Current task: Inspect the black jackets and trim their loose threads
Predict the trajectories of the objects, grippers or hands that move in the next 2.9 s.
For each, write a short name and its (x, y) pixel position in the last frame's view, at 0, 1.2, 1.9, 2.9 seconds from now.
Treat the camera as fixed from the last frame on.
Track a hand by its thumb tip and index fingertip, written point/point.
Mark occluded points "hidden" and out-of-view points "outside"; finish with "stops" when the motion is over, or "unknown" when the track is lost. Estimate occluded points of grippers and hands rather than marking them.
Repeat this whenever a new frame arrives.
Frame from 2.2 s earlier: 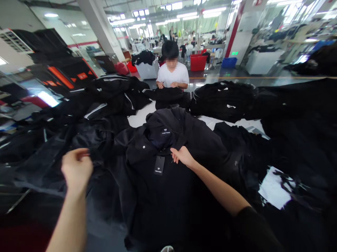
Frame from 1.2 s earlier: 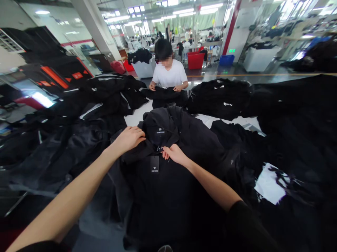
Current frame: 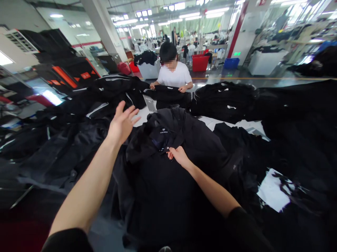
left hand: (131, 114)/(130, 103) (162, 146)/(160, 151) (162, 154)/(161, 152) (164, 152)/(163, 155)
right hand: (168, 147)/(168, 156) (161, 150)/(164, 160) (163, 150)/(163, 160) (166, 150)/(166, 154)

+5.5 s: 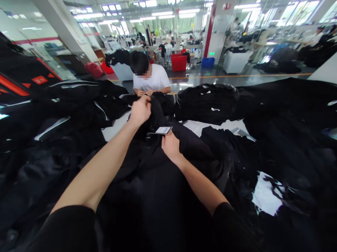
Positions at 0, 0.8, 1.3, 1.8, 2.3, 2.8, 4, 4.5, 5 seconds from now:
black hooded jacket: (163, 169) (158, 180) (158, 190) (153, 195) (152, 175) (156, 155) stops
black hooded jacket: hidden hidden hidden outside outside (149, 242) outside (157, 251) (158, 246)
right hand: (164, 139)/(162, 134) (180, 169)/(178, 162) (187, 177)/(188, 170) (195, 216)/(190, 204) (151, 242)/(144, 230) (166, 200)/(161, 199) (162, 221)/(156, 212) (157, 213)/(158, 229) (161, 210)/(161, 227)

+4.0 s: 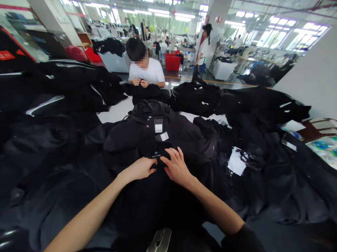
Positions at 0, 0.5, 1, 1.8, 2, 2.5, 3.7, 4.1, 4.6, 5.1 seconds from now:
black hooded jacket: (161, 193) (159, 193) (160, 191) (162, 187) (162, 188) (161, 186) (160, 187) (159, 186) (158, 186) (155, 184)
left hand: (156, 169)/(158, 166) (159, 169)/(159, 171) (159, 166)/(162, 166) (157, 171)/(157, 171) (152, 169)/(152, 169) (157, 145)/(156, 147) (146, 168)/(150, 171) (137, 156)/(135, 148) (128, 165)/(128, 166) unknown
right hand: (166, 168)/(162, 162) (161, 165)/(161, 177) (164, 162)/(164, 176) (176, 161)/(174, 169) (185, 156)/(181, 159) (181, 156)/(179, 154) (189, 145)/(182, 149) (180, 147)/(177, 150) (176, 154)/(174, 157) (184, 146)/(181, 153)

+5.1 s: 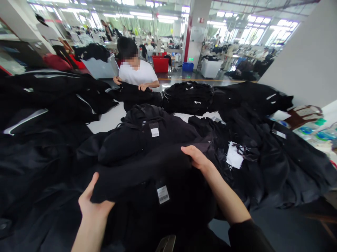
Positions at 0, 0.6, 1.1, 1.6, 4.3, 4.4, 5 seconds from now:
black hooded jacket: (158, 190) (160, 188) (164, 188) (164, 181) (172, 185) (174, 186) (170, 187)
right hand: (182, 147)/(181, 155) (181, 147)/(178, 135) (171, 150)/(167, 143) (196, 145)/(192, 140) (194, 134)/(187, 134) (193, 142)/(185, 142) (190, 172)/(188, 179)

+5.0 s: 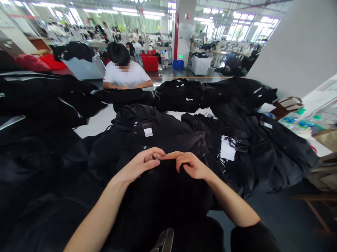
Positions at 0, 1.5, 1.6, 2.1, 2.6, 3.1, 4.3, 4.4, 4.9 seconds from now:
left hand: (160, 161)/(164, 157) (173, 177)/(174, 171) (173, 179)/(174, 175) (172, 178)/(172, 178) (162, 157)/(166, 155) (160, 158)/(162, 155) (161, 165)/(159, 167) (162, 164)/(160, 167) (164, 165)/(161, 168)
right hand: (183, 168)/(181, 175) (178, 174)/(172, 165) (176, 181)/(171, 173) (175, 179)/(173, 178) (172, 176)/(170, 175) (166, 181)/(164, 181) (162, 171)/(160, 171) stops

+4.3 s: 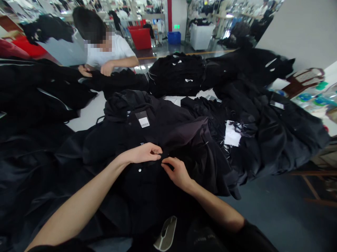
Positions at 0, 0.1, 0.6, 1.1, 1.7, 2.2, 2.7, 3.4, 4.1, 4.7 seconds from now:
left hand: (160, 158)/(158, 160) (162, 157)/(159, 160) (164, 158)/(161, 161) (163, 159)/(162, 163) (164, 161)/(163, 163) (163, 160)/(167, 160) (165, 161)/(166, 163) (155, 167)/(158, 157) (117, 195)/(121, 194) (157, 154)/(158, 152)
right hand: (162, 164)/(160, 164) (163, 164)/(161, 164) (165, 163)/(162, 165) (166, 163)/(164, 165) (166, 164)/(166, 164) (168, 162)/(168, 151) (167, 160)/(162, 157) (180, 137)/(179, 134) (177, 139)/(175, 136) (173, 139)/(174, 143)

